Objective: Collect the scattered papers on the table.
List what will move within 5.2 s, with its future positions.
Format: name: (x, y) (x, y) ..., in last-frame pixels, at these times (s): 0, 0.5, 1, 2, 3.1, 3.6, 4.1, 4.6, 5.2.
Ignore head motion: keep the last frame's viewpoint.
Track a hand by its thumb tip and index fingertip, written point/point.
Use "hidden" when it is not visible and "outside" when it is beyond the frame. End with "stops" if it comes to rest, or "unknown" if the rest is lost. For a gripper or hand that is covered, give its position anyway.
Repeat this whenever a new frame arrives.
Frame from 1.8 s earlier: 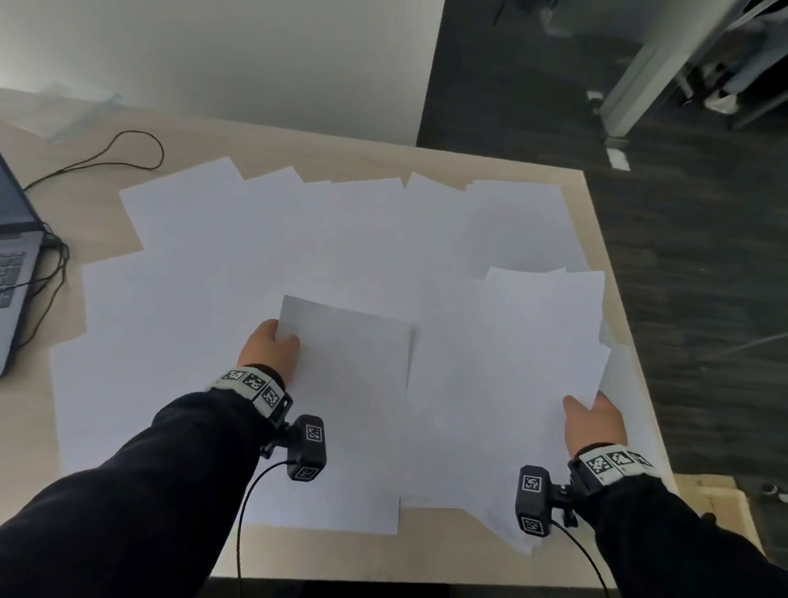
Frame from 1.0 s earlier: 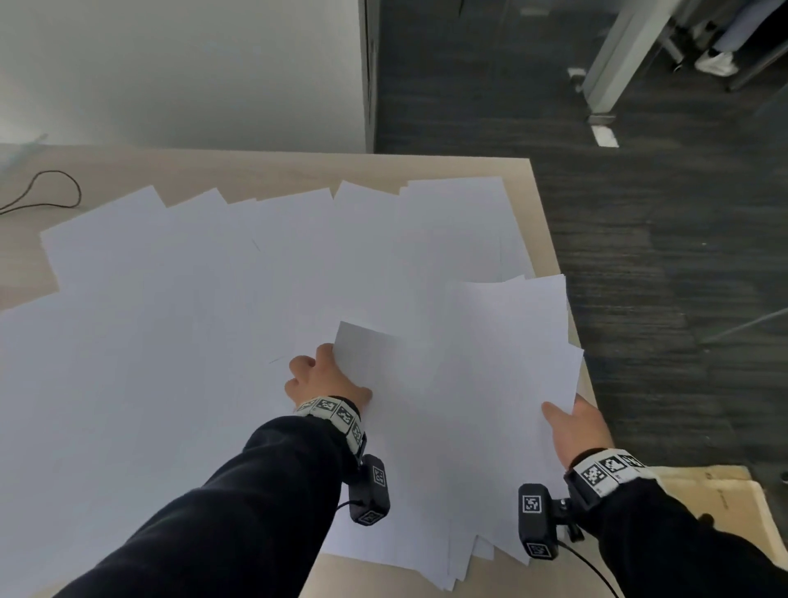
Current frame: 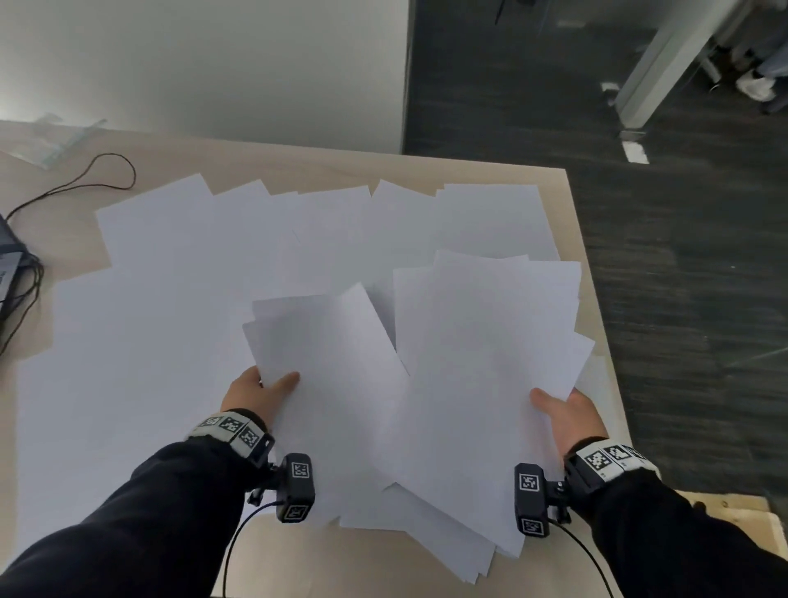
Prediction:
stack of white paper: (480, 385) (430, 359) (323, 406) (246, 449) (253, 361) (281, 377) (295, 403) (305, 362) (448, 378)
few white paper sheets: (330, 388) (259, 411) (217, 429) hidden hidden hidden hidden hidden hidden
left hand: (292, 374)/(283, 379) (197, 394)/(197, 408) (182, 379)/(200, 402) (198, 411)/(201, 403) (186, 377)/(191, 343) (221, 403)/(224, 371) (244, 437)/(241, 405) (263, 409)/(260, 407) (420, 405)/(416, 398)
right hand: (536, 391)/(534, 384) (467, 368)/(474, 365) (374, 389)/(368, 379) (291, 443)/(295, 440) (306, 378)/(313, 365) (314, 412)/(321, 393) (334, 441)/(333, 432) (355, 432)/(350, 434) (509, 428)/(502, 417)

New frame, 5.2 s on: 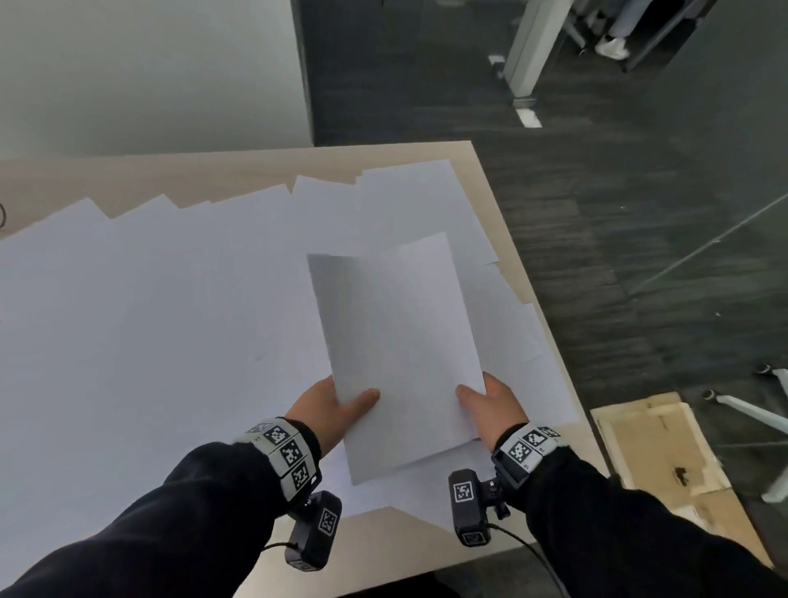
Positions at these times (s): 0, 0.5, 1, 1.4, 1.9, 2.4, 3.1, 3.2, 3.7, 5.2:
stack of white paper: (396, 355) (543, 287) (487, 269) (471, 281) (471, 284) (464, 268) (440, 225) (433, 224) (432, 229) (420, 243)
bundle of white paper: hidden hidden hidden hidden hidden hidden (338, 230) (338, 230) (340, 234) (249, 266)
left hand: (375, 387)/(370, 382) (425, 413)/(404, 341) (359, 422)/(340, 348) (335, 395)/(292, 347) (332, 394)/(277, 362) (313, 375)/(278, 349) (315, 268)/(273, 242) (313, 272)/(274, 241) (293, 274)/(277, 270) (205, 324)/(188, 322)
right hand: (461, 386)/(453, 378) (567, 346)/(565, 341) (518, 322)/(516, 315) (511, 329)/(507, 324) (510, 330)/(508, 327) (501, 317)/(497, 314) (487, 288)/(486, 286) (482, 286)/(480, 284) (478, 290)/(478, 288) (473, 292)/(473, 292)

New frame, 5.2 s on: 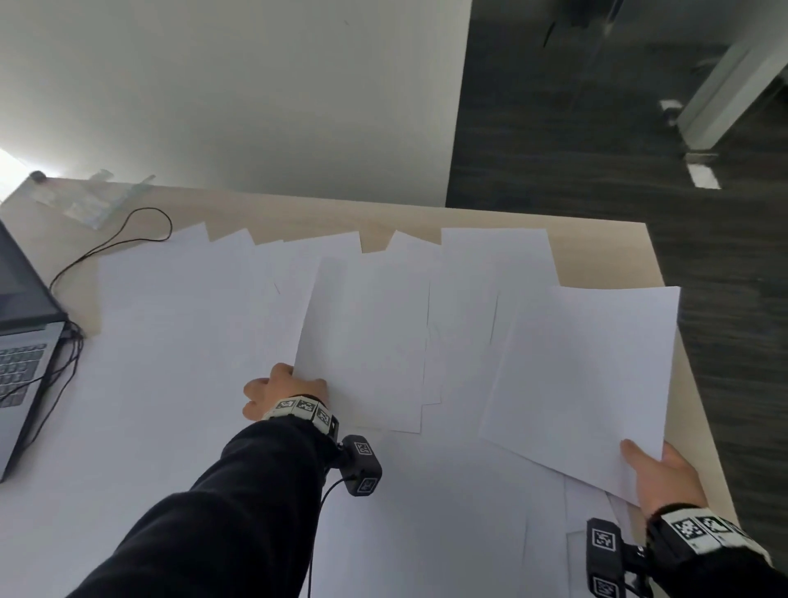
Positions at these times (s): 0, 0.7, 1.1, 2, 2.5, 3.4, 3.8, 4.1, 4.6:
stack of white paper: (584, 386) (581, 384) (587, 391) (652, 473) stops
bundle of white paper: (366, 339) (371, 334) (354, 341) (415, 413) (565, 451) (551, 449) (542, 451) (545, 445) (454, 484)
white paper sheet: hidden hidden hidden hidden hidden (429, 475) (425, 448) (434, 430) (348, 434)
left hand: (311, 390)/(296, 382) (342, 380)/(305, 372) (305, 395)/(295, 391) (358, 476)/(351, 455) (379, 501)/(342, 450) (398, 508)/(376, 476) (415, 518)/(384, 479) (418, 496)/(402, 491) (364, 490)/(361, 494)
right hand: (629, 441)/(626, 437) (626, 440)/(624, 436) (636, 449)/(631, 443) (493, 448)/(498, 427) (581, 498)/(580, 491) (579, 497)/(580, 491) (580, 499)/(583, 497) (593, 501)/(593, 496) (514, 509)/(505, 496)

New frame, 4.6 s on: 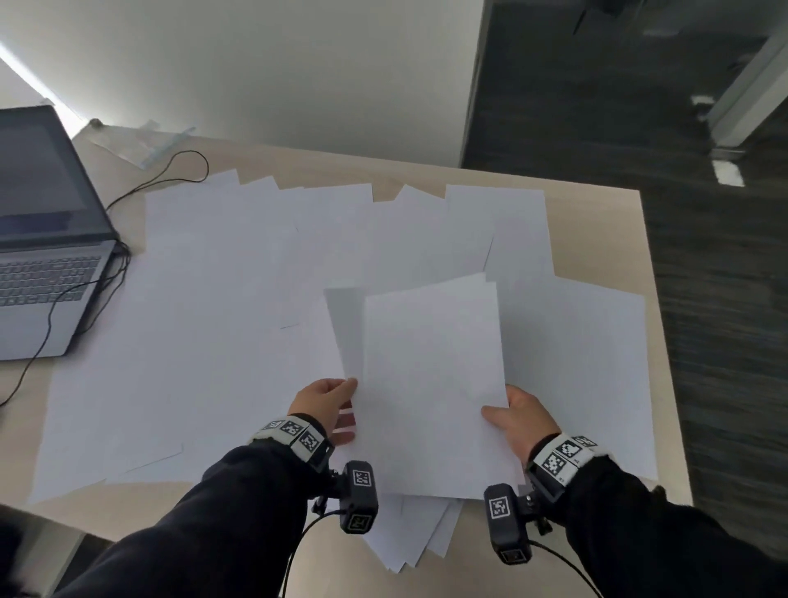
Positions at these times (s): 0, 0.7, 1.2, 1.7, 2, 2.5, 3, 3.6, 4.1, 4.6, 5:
bundle of white paper: (435, 388) (399, 375) (483, 361) (508, 366) (520, 372) (493, 378) (470, 381) (481, 366) (489, 372) (516, 383) (549, 415)
white paper sheet: hidden hidden (349, 408) (352, 394) (335, 360) (382, 356) (429, 311) hidden hidden hidden hidden
large white paper sheets: hidden hidden hidden hidden hidden hidden hidden hidden (344, 265) (358, 277) (365, 357)
left hand: (357, 383)/(355, 389) (353, 381)/(352, 376) (330, 401)/(280, 376) (303, 390)/(295, 388) (288, 367)/(288, 363) (348, 359)/(352, 351) (374, 304)/(378, 297) (354, 320)/(342, 293) (338, 331)/(319, 273) (333, 317)/(329, 324) (398, 430)/(388, 414)
right hand: (483, 410)/(476, 398) (447, 375)/(459, 348) (524, 373)/(522, 367) (551, 383)/(550, 378) (563, 392)/(559, 387) (534, 396)/(528, 390) (510, 381)/(503, 373) (518, 387)/(516, 387) (530, 395)/(529, 394) (559, 411)/(556, 411) (601, 444)/(597, 440)

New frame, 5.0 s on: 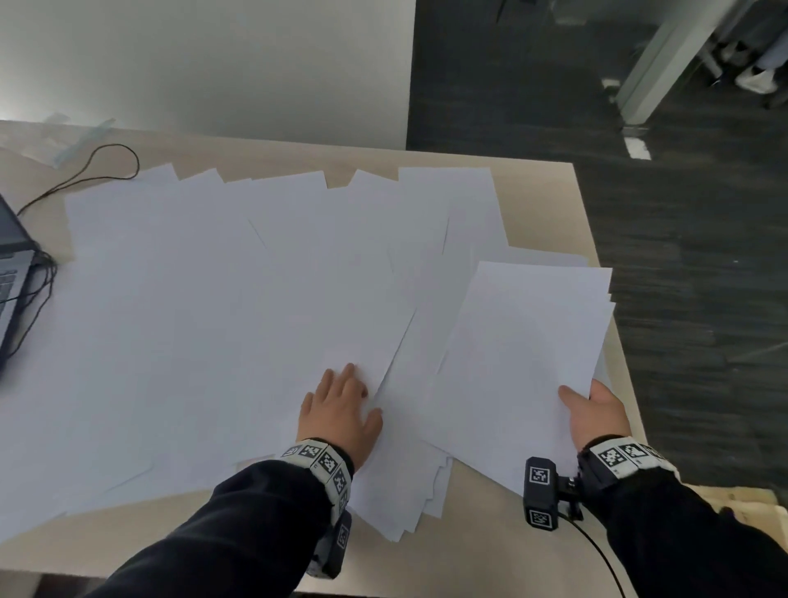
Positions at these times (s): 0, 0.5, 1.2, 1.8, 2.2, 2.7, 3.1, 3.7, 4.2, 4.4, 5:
bundle of white paper: (517, 370) (539, 390) (526, 394) (521, 388) (523, 390) (528, 395) (520, 377) (508, 348) (454, 400) (470, 440) (458, 404)
large white paper sheets: (339, 339) (348, 363) (350, 375) (344, 384) (340, 365) (345, 318) (343, 315) (295, 214) (405, 297) (399, 353) (388, 378)
left hand: (380, 406)/(367, 393) (409, 480)/(367, 391) (417, 502)/(378, 409) (347, 486)/(364, 420) (323, 446)/(346, 423) (268, 370)/(285, 361) (221, 312)/(236, 318) (127, 214)/(145, 241) (379, 365)/(391, 348) (403, 418)/(424, 399) (396, 408)/(369, 360)
right hand: (564, 388)/(560, 385) (584, 408)/(577, 403) (572, 409)/(566, 405) (572, 403)/(567, 403) (571, 403)/(565, 399) (574, 407)/(571, 411) (577, 388)/(570, 390) (571, 364)/(563, 365) (504, 386)/(500, 384) (512, 394)/(506, 397) (486, 405)/(478, 400)

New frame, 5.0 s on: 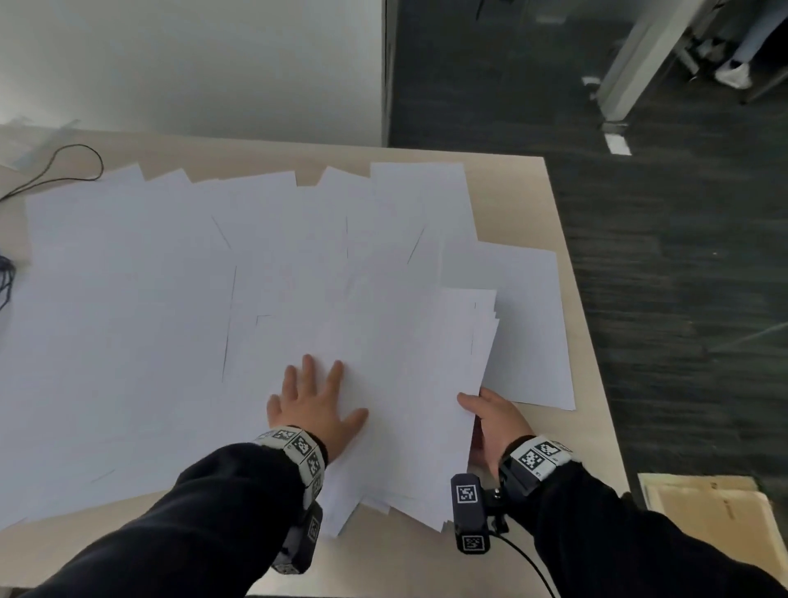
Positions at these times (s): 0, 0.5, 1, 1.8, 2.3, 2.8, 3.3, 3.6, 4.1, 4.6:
bundle of white paper: (425, 401) (415, 373) (376, 240) (394, 303) (418, 293) (512, 299) (513, 314) stops
loose pile of white paper: hidden hidden hidden hidden (349, 278) (349, 278) (350, 385) (306, 432) (156, 476) (12, 469)
left hand: (364, 407)/(339, 359) (344, 398)/(310, 355) (286, 255)/(281, 232) (340, 323)/(342, 294) (379, 319)/(375, 321) (384, 363)/(379, 343) (375, 493)/(353, 394) (350, 540)/(342, 421) (295, 470)/(324, 423) (278, 509)/(304, 487)
right hand: (455, 401)/(448, 396) (458, 379)/(458, 377) (425, 278)/(462, 305) (422, 332)/(434, 318) (465, 347)/(459, 341) (572, 362)/(563, 346) (558, 375)/(571, 348) (483, 416)/(472, 395) (403, 439)/(397, 451) (365, 442)/(372, 451)

